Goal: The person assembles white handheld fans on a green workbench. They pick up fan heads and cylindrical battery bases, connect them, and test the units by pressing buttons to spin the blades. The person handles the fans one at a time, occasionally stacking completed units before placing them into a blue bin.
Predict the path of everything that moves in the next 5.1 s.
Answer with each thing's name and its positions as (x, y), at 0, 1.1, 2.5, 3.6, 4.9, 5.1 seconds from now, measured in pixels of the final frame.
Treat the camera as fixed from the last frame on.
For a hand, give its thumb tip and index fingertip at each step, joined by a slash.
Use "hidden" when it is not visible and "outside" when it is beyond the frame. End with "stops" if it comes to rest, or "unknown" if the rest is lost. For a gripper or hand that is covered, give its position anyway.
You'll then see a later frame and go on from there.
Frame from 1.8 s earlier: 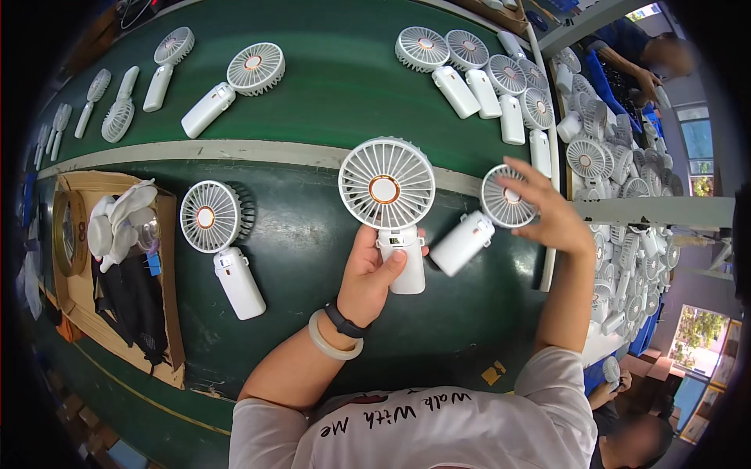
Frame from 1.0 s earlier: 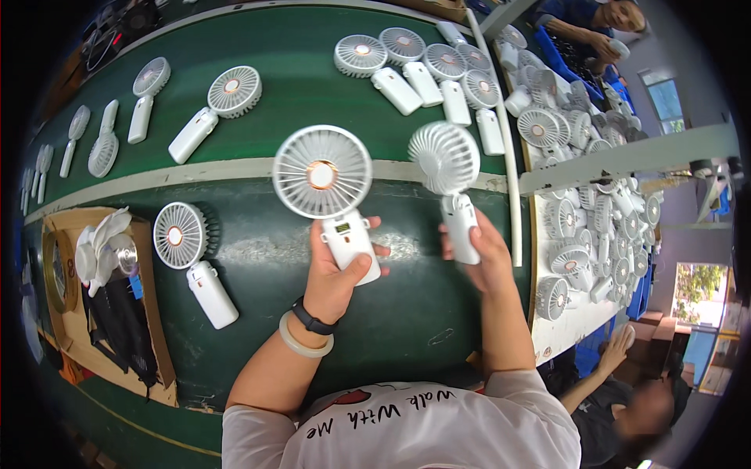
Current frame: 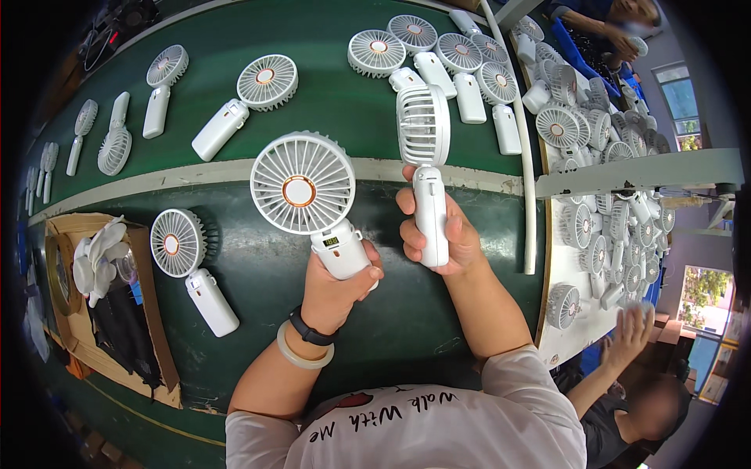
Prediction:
white handheld fan: (315, 208) (375, 249) (321, 230) (337, 215) stops
white handheld fan: (246, 103) (273, 86) (388, 121) hidden hidden hidden
white handheld fan: (388, 66) (388, 66) (388, 66) (388, 66) (405, 162) (403, 165)
left hand: (378, 272)/(359, 230) (399, 298)/(394, 264) (376, 277)/(362, 252) (370, 270)/(346, 229) (352, 253)/(343, 214) (351, 255)/(341, 214)
right hand: (460, 219)/(410, 168) (266, 126)/(273, 110) (380, 189)/(376, 145) outside/(372, 464) (451, 201)/(399, 187) (448, 204)/(397, 179)

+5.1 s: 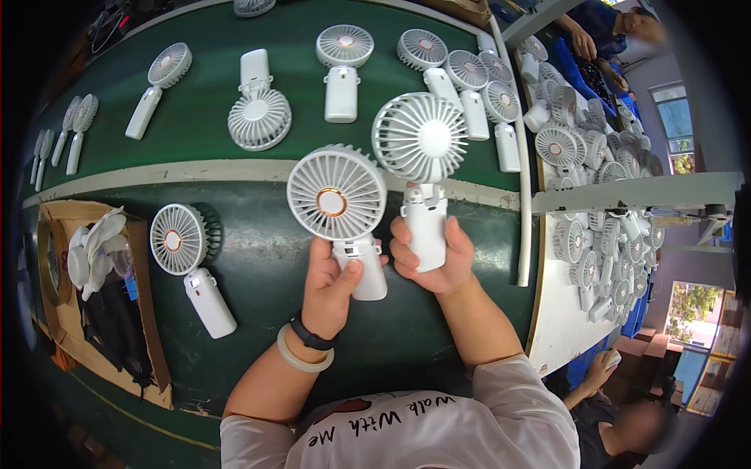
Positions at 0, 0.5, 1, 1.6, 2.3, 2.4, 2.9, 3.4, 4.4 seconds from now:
white handheld fan: (344, 220) (353, 222) (346, 213) (323, 234) (309, 228) (298, 229) (287, 237) (291, 234) (330, 257)
white handheld fan: (422, 177) (438, 171) (422, 180) (419, 186) (338, 182) (322, 181) (313, 192) (325, 193) (386, 211)
white handheld fan: (258, 103) (258, 103) (258, 103) (258, 103) (258, 103) (363, 99) (433, 227) (456, 225) (456, 225)
left hand: (359, 261)/(349, 220) (364, 261)/(356, 220) (370, 266)/(343, 218) (383, 290)/(368, 256) (366, 282)/(345, 226) (359, 278)/(341, 227) (356, 273)/(332, 228) (358, 276)/(332, 224) (390, 319)/(379, 262)
right hand: (457, 217)/(407, 190) (479, 216)/(424, 185) (428, 212)/(411, 188) (409, 220)/(406, 192) (374, 170)/(389, 123) (355, 149)/(374, 103) (479, 237)/(443, 226) (455, 286)/(449, 279) (414, 321)/(434, 264)

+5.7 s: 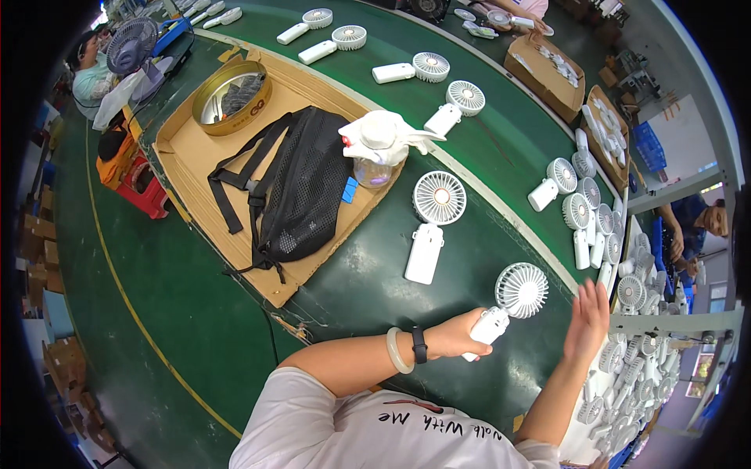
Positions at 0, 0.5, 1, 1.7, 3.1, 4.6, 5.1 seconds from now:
white handheld fan: (507, 307) (503, 289) (481, 239) (502, 217) (580, 292) (533, 251) (530, 247)
white handheld fan: (578, 229) (578, 229) (578, 229) (578, 229) (578, 229) (570, 256) (573, 255)
clear bottle with white plush toy: (378, 148) (369, 139) (613, 234) (536, 284) (476, 240) (458, 244) (458, 244)
left hand: (489, 349)/(498, 320) (486, 304)/(496, 300) (462, 268)/(478, 252) (484, 267)/(487, 222) (544, 367)/(556, 279) (530, 277)/(530, 259) (526, 277)/(523, 254)
right hand: (591, 300)/(598, 282) (359, 165)/(385, 128) (607, 264)/(603, 195) (512, 284)/(517, 260) (452, 250)/(462, 220) (581, 277)/(558, 253) (576, 274)/(559, 254)

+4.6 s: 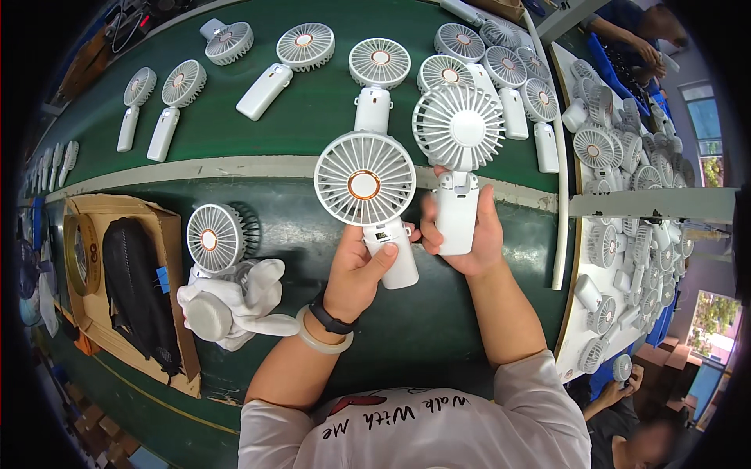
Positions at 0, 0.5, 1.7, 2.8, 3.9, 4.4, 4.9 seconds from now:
white handheld fan: (373, 206) (367, 202) (357, 224) (342, 221) (348, 245) (350, 250) (560, 264)
white handheld fan: (458, 164) (466, 159) (424, 190) (397, 207) (389, 208) (394, 216) (622, 306)
white handheld fan: (446, 82) (446, 82) (446, 82) (479, 167) (446, 181) (423, 184) (618, 314)
white handheld fan: (287, 68) (287, 68) (287, 68) (287, 68) (287, 68) (287, 68) (432, 84)
left hand: (393, 243)/(390, 207) (390, 242)/(377, 204) (351, 255)/(373, 200) (325, 236)/(390, 208) (364, 276)/(373, 204) (371, 284)/(367, 208) (414, 127)/(387, 91)
right hand: (495, 182)/(436, 169) (485, 184)/(440, 168) (410, 240)/(408, 205) (500, 188)/(453, 182) (434, 216)/(429, 186) (418, 225)/(412, 191) (602, 335)/(560, 269)

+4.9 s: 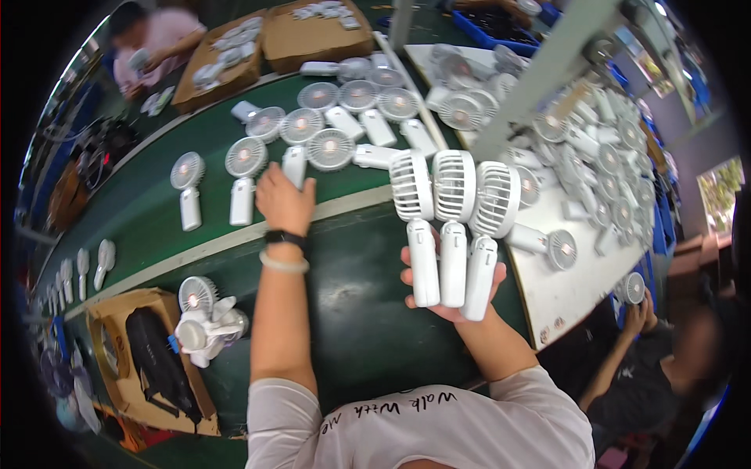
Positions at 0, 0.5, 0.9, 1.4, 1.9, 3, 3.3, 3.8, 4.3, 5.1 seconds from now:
white handheld fan: (418, 223) (544, 221) (538, 187) hidden hidden hidden hidden hidden hidden hidden
white handheld fan: (454, 223) (560, 225) (553, 184) hidden hidden hidden hidden hidden hidden hidden
white handheld fan: (488, 234) (576, 230) (566, 182) hidden hidden hidden hidden hidden hidden hidden
white handheld fan: (352, 152) (352, 152) (352, 152) (352, 152) (352, 152) (372, 158) (337, 174) (339, 186) (340, 192) (275, 221)
white handheld fan: (298, 144) (304, 198) (313, 232) (299, 237) (290, 236) (280, 235) (269, 233) (262, 244) (262, 243) (252, 247)
white handheld fan: (244, 177) (244, 177) (244, 177) (244, 177) (244, 177) (244, 177) (244, 177) (244, 177) (244, 177) (328, 152)
left hand: (306, 179)/(275, 163) (290, 235)/(313, 217) (302, 265)/(331, 246) (328, 256)/(318, 236) (316, 255)/(310, 234) (306, 252)/(301, 231) (298, 251)/(295, 235) (324, 268)/(309, 251) (328, 272)/(311, 245) (316, 268)/(290, 244)
right hand: (512, 265)/(425, 227) (582, 234)/(550, 216) (582, 185)/(564, 183) (575, 225)/(565, 219) (521, 225)/(506, 207) (387, 184)/(360, 170) (362, 181)/(316, 190) (335, 211)/(329, 196) (333, 218)/(328, 200) (306, 215)/(302, 190)

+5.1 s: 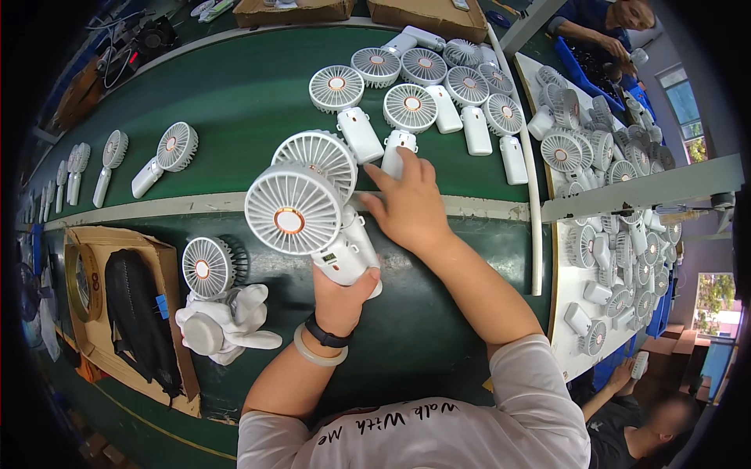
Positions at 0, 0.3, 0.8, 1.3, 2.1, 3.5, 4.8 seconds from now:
white handheld fan: (331, 193) (339, 191) (342, 198) (352, 203) (362, 204) (459, 220) (576, 272)
white handheld fan: (310, 229) (320, 228) (311, 225) (317, 228) (323, 236) (432, 223) (564, 285)
white handheld fan: (405, 129) (419, 130) (443, 179) (441, 189) (440, 194) (539, 260) (625, 272)
left hand: (379, 272)/(349, 230) (383, 274)/(348, 231) (367, 277)/(347, 223) (361, 284)/(351, 220) (382, 294)/(362, 228) (407, 304)/(424, 253) (530, 130)/(527, 99)
right hand: (371, 198)/(377, 168) (428, 174)/(454, 143) (479, 213)/(433, 201) (432, 217)/(425, 194) (426, 223)/(423, 201) (520, 259)/(445, 232) (565, 304)/(593, 284)

